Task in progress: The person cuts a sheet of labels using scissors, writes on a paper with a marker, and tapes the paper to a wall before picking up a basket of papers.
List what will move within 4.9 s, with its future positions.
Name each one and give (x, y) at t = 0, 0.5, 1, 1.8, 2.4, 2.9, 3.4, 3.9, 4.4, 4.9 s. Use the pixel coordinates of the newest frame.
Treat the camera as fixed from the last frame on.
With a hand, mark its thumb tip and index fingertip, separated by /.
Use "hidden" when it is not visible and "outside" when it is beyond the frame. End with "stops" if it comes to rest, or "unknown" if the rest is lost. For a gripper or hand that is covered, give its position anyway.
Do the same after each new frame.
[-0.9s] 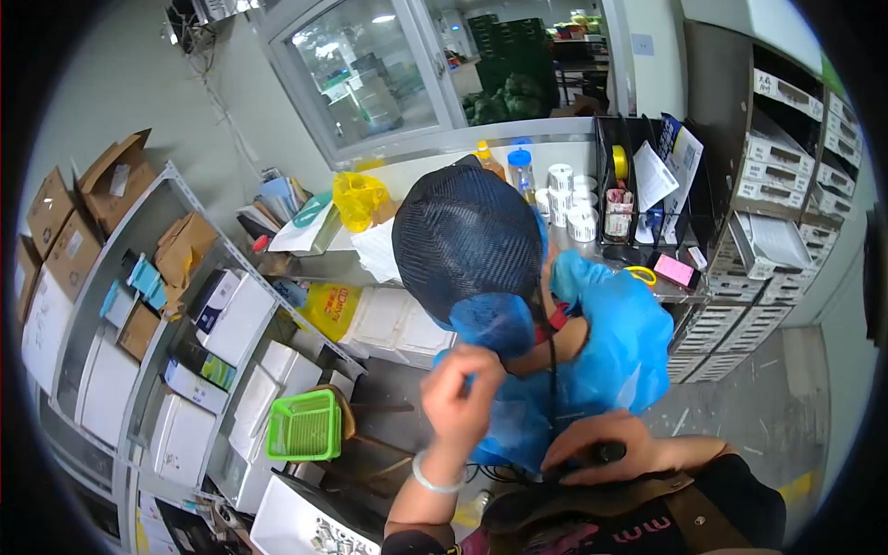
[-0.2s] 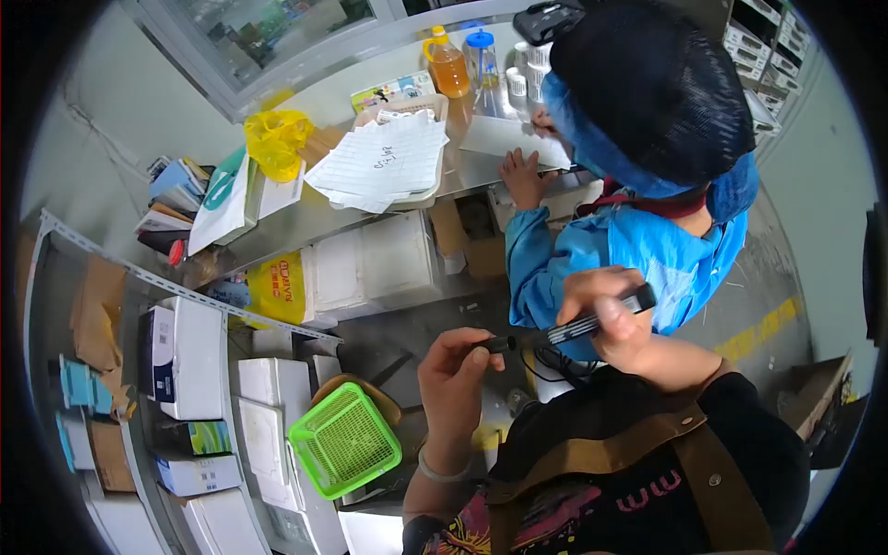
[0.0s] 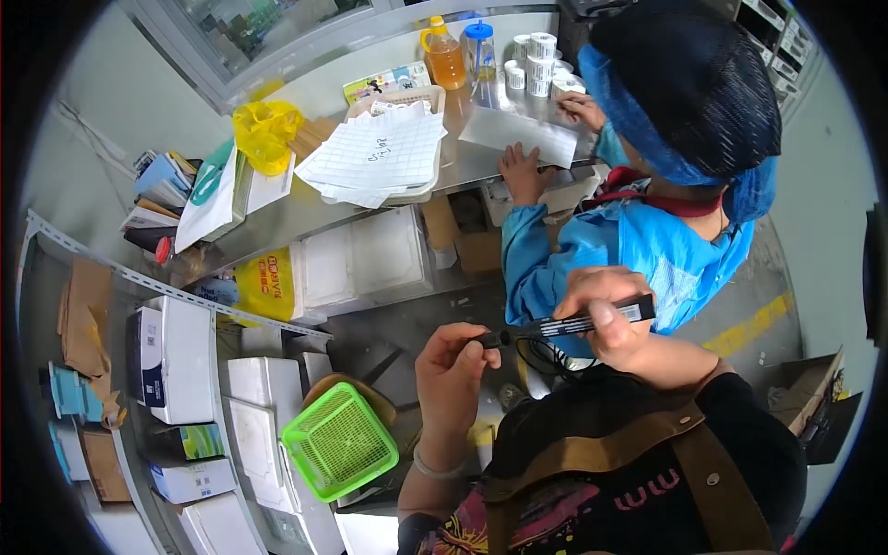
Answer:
black marker pen: (588, 319) (608, 274) (575, 223) hidden hidden hidden hidden hidden hidden hidden
black marker cap: (493, 339) (523, 305) (530, 256) hidden hidden hidden hidden hidden hidden hidden
cream plastic basket of papers: (382, 147) (382, 147) (382, 147) (397, 117) (405, 133) (435, 160) (634, 234) (787, 409) (795, 421) (826, 378)
left hand: (477, 345)/(477, 329) (517, 309)/(512, 298) (537, 268)/(529, 246) (395, 198)/(402, 199) (373, 200)/(381, 201) (371, 245)/(374, 242) (454, 333)/(470, 313) (675, 314)/(689, 301) (716, 266)/(731, 262) (759, 240)/(763, 247)
right hand: (590, 310)/(566, 310) (591, 269)/(583, 275) (559, 211)/(558, 232) (516, 343)/(518, 349) (511, 357)/(517, 353) (563, 377)/(562, 374) (730, 345)/(720, 317) (767, 461)/(774, 423) (756, 481)/(767, 469) (794, 435)/(796, 425)

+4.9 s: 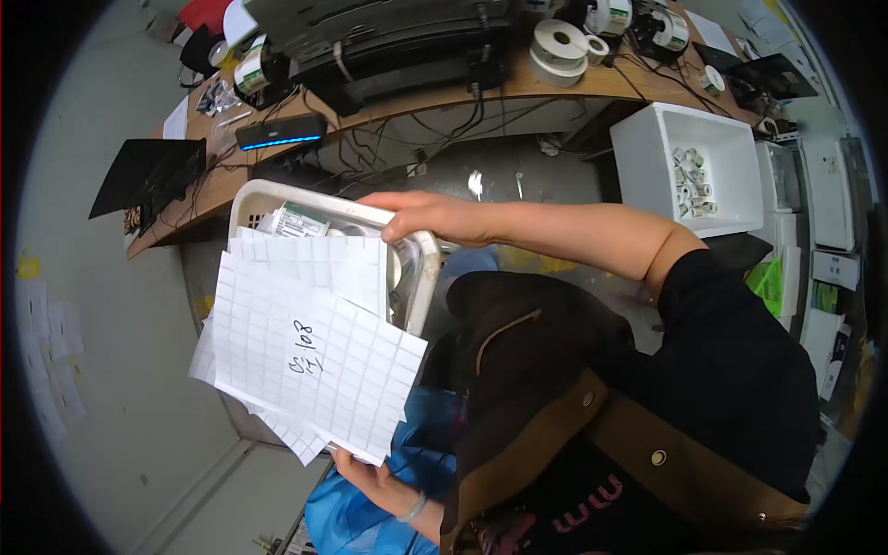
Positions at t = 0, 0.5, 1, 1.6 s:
cream plastic basket of papers: (320, 314) (210, 304) (231, 282) (231, 296)
left hand: (360, 434)/(348, 420) (298, 399)/(300, 390) (261, 339)/(275, 345) (278, 337)/(278, 341)
right hand: (384, 235)/(347, 220) (233, 244)/(236, 250) (249, 191)/(254, 198) (249, 216)/(253, 221)

